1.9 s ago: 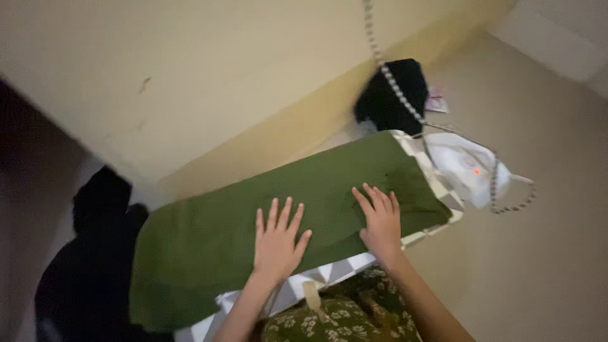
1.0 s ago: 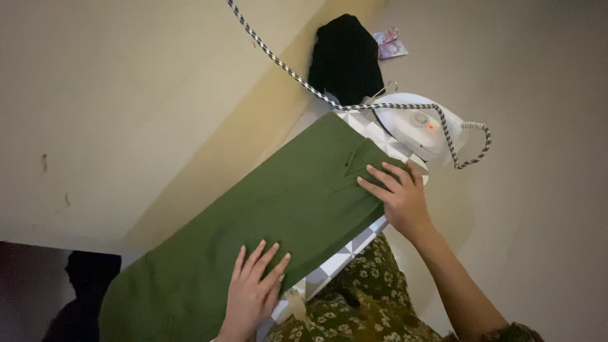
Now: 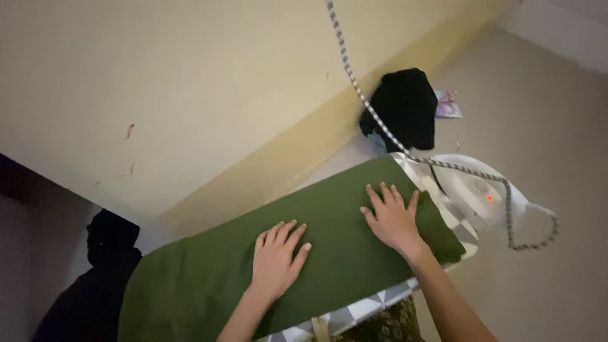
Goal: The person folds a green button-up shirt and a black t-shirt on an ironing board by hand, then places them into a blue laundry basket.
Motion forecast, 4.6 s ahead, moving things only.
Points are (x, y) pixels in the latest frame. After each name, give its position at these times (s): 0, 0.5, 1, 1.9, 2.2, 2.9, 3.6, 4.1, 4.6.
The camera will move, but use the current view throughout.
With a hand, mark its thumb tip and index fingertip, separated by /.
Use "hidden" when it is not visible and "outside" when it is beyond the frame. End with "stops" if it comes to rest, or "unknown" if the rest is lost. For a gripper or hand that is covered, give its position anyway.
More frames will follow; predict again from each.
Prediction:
green button-up shirt: (290, 258) (296, 255) (292, 251) (287, 271) (280, 268) (284, 270) (285, 261) (286, 257) (277, 257)
left hand: (308, 247)/(300, 223) (301, 227)/(294, 203) (298, 227)/(291, 207) (321, 206)/(319, 187) (291, 190)/(289, 179) (276, 232)/(272, 222) (290, 262)/(290, 243) (305, 250)/(307, 229) (299, 271)/(305, 249)
right hand: (368, 208)/(374, 186) (362, 174)/(371, 159) (398, 169)/(390, 162) (359, 205)/(357, 200) (389, 186)/(389, 185) (412, 173)/(406, 170) (416, 212)/(417, 210) (326, 267)/(317, 253) (376, 218)/(380, 199)

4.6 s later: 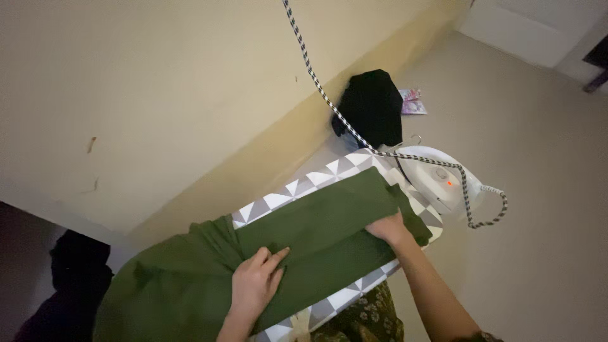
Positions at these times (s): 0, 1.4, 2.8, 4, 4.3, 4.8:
green button-up shirt: (258, 261) (261, 278) (269, 270) (285, 275) (273, 280) (256, 294)
left hand: (281, 273)/(285, 250) (292, 296)/(295, 274) (278, 217)/(272, 213) (171, 300)/(177, 283) (161, 306)/(177, 284) (100, 323)/(153, 303)
right hand: (354, 214)/(358, 195) (399, 214)/(395, 198) (370, 171)/(383, 183) (229, 208)/(220, 218) (205, 237)/(204, 217) outside

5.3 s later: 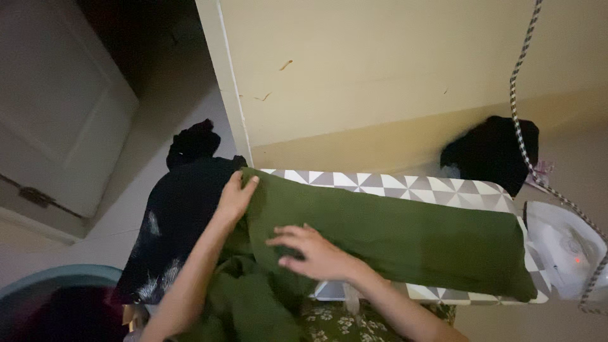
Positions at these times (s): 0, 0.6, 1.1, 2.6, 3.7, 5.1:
green button-up shirt: (356, 239) (350, 236) (355, 231) (347, 228) (346, 226) (339, 230)
left hand: (254, 178)/(249, 175) (278, 197)/(270, 164) (241, 172)/(232, 156) (349, 196)/(348, 182) (393, 213)/(392, 188) (382, 207)/(381, 183)
right hand: (277, 265)/(264, 244) (350, 221)/(353, 199) (344, 222)/(351, 193) (355, 207)/(360, 190) (474, 205)/(484, 208) (459, 217)/(471, 202)

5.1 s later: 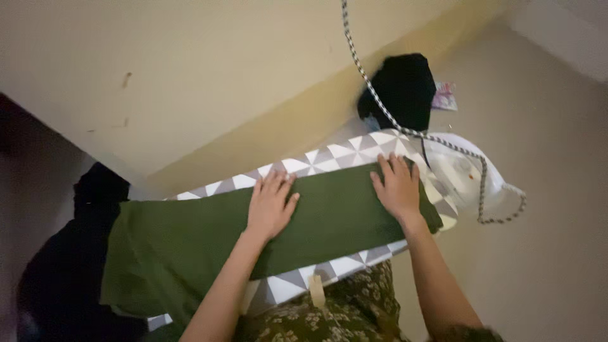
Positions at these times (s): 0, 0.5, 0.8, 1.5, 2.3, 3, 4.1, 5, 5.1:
green button-up shirt: (266, 233) (266, 219) (271, 221) (272, 217) (268, 223) (277, 214) (272, 220) (273, 227) (275, 228)
left hand: (298, 194)/(291, 170) (304, 221)/(302, 214) (305, 210)/(300, 204) (303, 216)/(301, 213) (300, 218)/(299, 203) (309, 240)/(329, 226) (295, 231)/(307, 216) (323, 215)/(314, 175) (293, 191)/(284, 170)
right hand: (373, 175)/(381, 156) (303, 253)/(299, 239) (295, 236)/(296, 226) (310, 229)/(303, 206) (347, 199)/(353, 200) (419, 190)/(415, 171) (412, 201)/(408, 183) (331, 187)/(345, 159) (327, 189)/(339, 160)

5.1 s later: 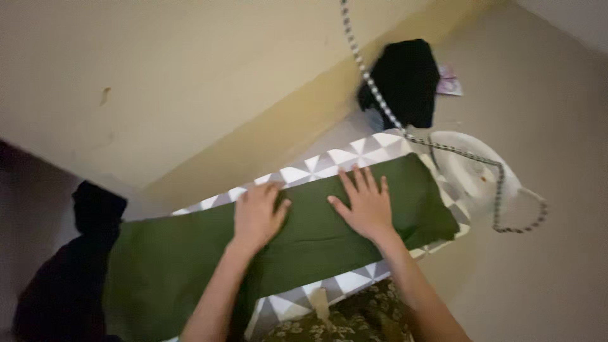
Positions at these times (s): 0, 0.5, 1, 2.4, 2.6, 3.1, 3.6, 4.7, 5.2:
green button-up shirt: (275, 242) (279, 245) (282, 251) (246, 262) (244, 261) (266, 246) (271, 250) (278, 237) (282, 228)
left hand: (293, 204)/(283, 182) (224, 209)/(211, 213) (169, 218)/(149, 221) (167, 260)/(171, 253) (158, 251)/(160, 245) (184, 231)/(194, 253) (207, 249)/(207, 240) (293, 219)/(287, 193) (270, 201)/(264, 198)
right hand: (329, 200)/(341, 168) (272, 215)/(270, 189) (216, 254)/(207, 223) outside outside (256, 260)/(268, 269) (295, 223)/(268, 205) (454, 189)/(410, 170) (406, 179)/(419, 155)

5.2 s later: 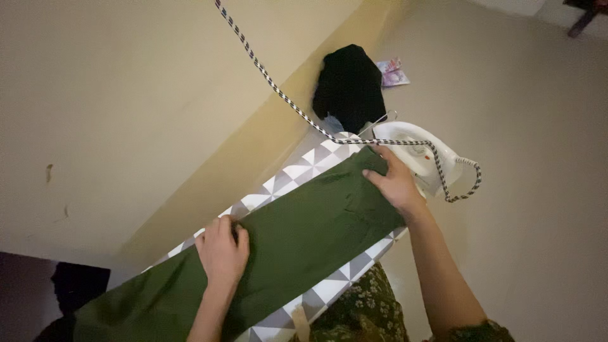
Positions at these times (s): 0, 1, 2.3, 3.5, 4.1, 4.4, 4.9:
green button-up shirt: (257, 252) (249, 264) (256, 274) (248, 299) (244, 289) (256, 277) (258, 274)
left hand: (240, 228)/(233, 226) (293, 271)/(287, 260) (123, 298)/(117, 294) outside outside outside outside
right hand: (366, 174)/(373, 148) (352, 229)/(333, 207) (207, 301)/(191, 273) outside outside outside/(186, 341) (231, 338)/outside

